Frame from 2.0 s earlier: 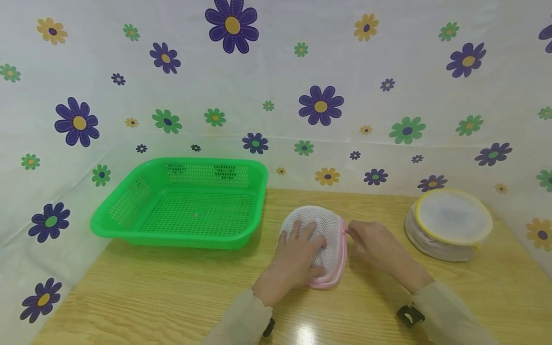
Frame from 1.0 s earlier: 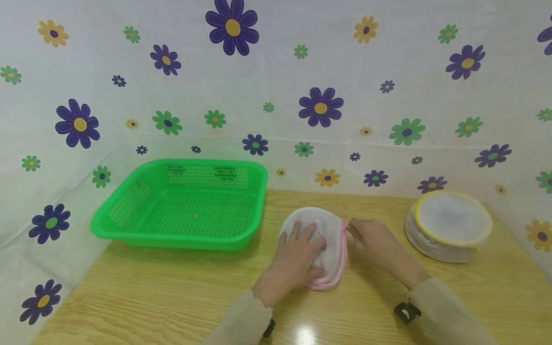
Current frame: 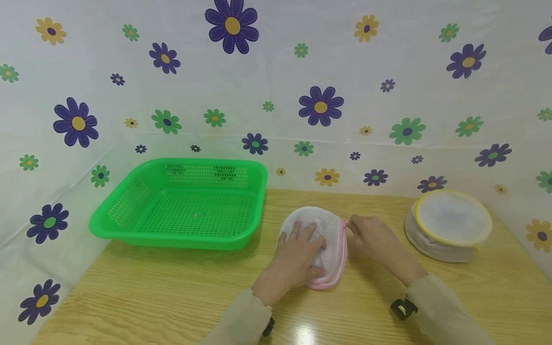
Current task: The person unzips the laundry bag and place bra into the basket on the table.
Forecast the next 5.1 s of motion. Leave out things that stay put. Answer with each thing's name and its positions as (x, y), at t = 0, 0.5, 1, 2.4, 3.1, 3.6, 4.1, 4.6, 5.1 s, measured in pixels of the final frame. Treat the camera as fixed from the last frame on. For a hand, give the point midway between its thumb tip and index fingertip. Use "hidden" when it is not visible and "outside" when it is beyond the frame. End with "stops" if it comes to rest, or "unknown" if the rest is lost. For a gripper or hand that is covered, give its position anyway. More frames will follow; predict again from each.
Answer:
white mesh laundry bag with pink zipper: (316, 245) (315, 246) (315, 246) (318, 247) (327, 244) (329, 243) (338, 246) (342, 248) (345, 247)
beige-pink satin bra: hidden hidden hidden hidden (331, 253) (342, 253) (347, 252) (347, 251) (344, 248)
left hand: (313, 253) (313, 253) (313, 253) (318, 255) (311, 236) (298, 224) (297, 229) (301, 242) (302, 244)
right hand: (335, 224) (337, 223) (336, 221) (335, 219) (337, 226) (332, 238) (330, 262) stops

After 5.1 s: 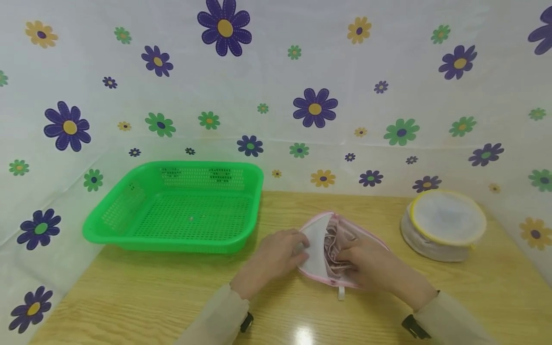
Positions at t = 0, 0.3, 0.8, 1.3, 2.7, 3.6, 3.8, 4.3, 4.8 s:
white mesh laundry bag with pink zipper: (338, 250) (338, 250) (338, 253) (337, 236) stops
beige-pink satin bra: (340, 249) (338, 247) (339, 240) (348, 237) (353, 210) (350, 190) (342, 189) (315, 189) (293, 189)
left hand: (298, 246) (297, 246) (295, 248) (271, 237) (208, 241) stops
right hand: (328, 261) (329, 253) (338, 234) (349, 235) (360, 215) (359, 201) (352, 201) (326, 200) (303, 199)

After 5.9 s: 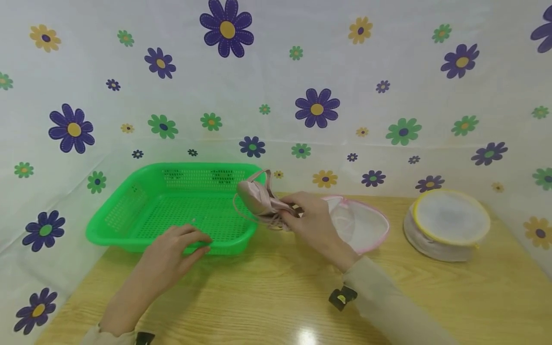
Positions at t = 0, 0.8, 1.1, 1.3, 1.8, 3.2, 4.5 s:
white mesh laundry bag with pink zipper: (347, 225) (347, 225) (347, 225) (347, 225) (347, 225) (347, 225) (333, 223)
beige-pink satin bra: (260, 199) (238, 191) (228, 189) (223, 188) (217, 198) (213, 219) (220, 217)
right hand: (272, 205) (249, 195) (240, 188) (234, 187) (229, 193) (226, 217) (324, 254)

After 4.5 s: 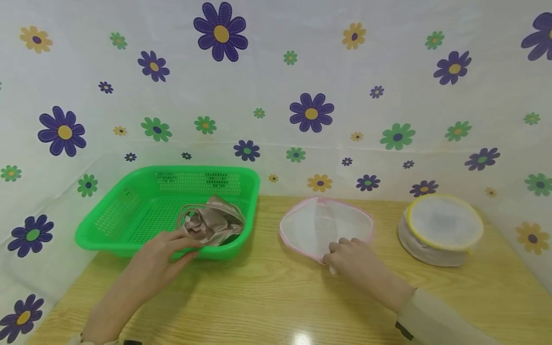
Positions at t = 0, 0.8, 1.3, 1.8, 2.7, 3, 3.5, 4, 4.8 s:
white mesh laundry bag with pink zipper: (327, 228) (307, 211) stops
round mesh laundry bag with yellow zipper: (441, 229) (441, 229) (441, 229) (441, 230) (417, 241) (402, 246) (374, 255) (350, 261) (319, 270)
left hand: (198, 247) (198, 247) (198, 247) (198, 247) (198, 246) (198, 246) (198, 246) (199, 246) (219, 250)
right hand: (318, 258) (305, 237) (377, 216) (405, 234) (392, 258) (379, 265) (359, 274) (340, 281) (319, 287)

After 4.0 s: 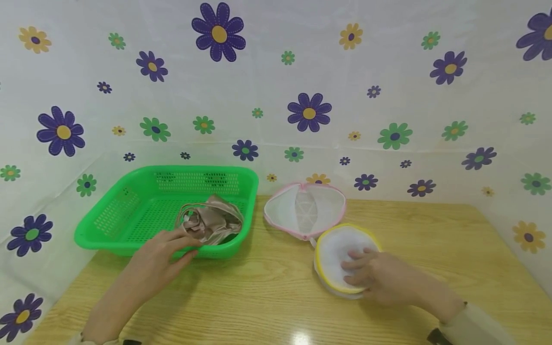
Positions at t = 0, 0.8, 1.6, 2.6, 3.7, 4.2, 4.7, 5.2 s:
round mesh laundry bag with yellow zipper: (348, 260) (316, 268) (315, 268) (317, 271) stops
left hand: (197, 246) (218, 249) (293, 269) (304, 267) (304, 265) (304, 264) stops
right hand: (338, 280) (317, 286) (341, 260) (340, 260) (342, 265) stops

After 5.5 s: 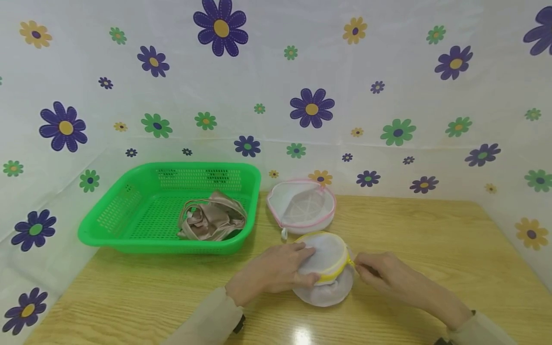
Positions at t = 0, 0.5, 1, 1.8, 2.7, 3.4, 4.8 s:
round mesh laundry bag with yellow zipper: (322, 267) (321, 267) (322, 268) (338, 268) (341, 270) stops
left hand: (306, 256) (306, 256) (306, 257) (316, 267) (326, 261) stops
right hand: (346, 266) (346, 268) (346, 273) (351, 249) (351, 253) (354, 253) (357, 255)

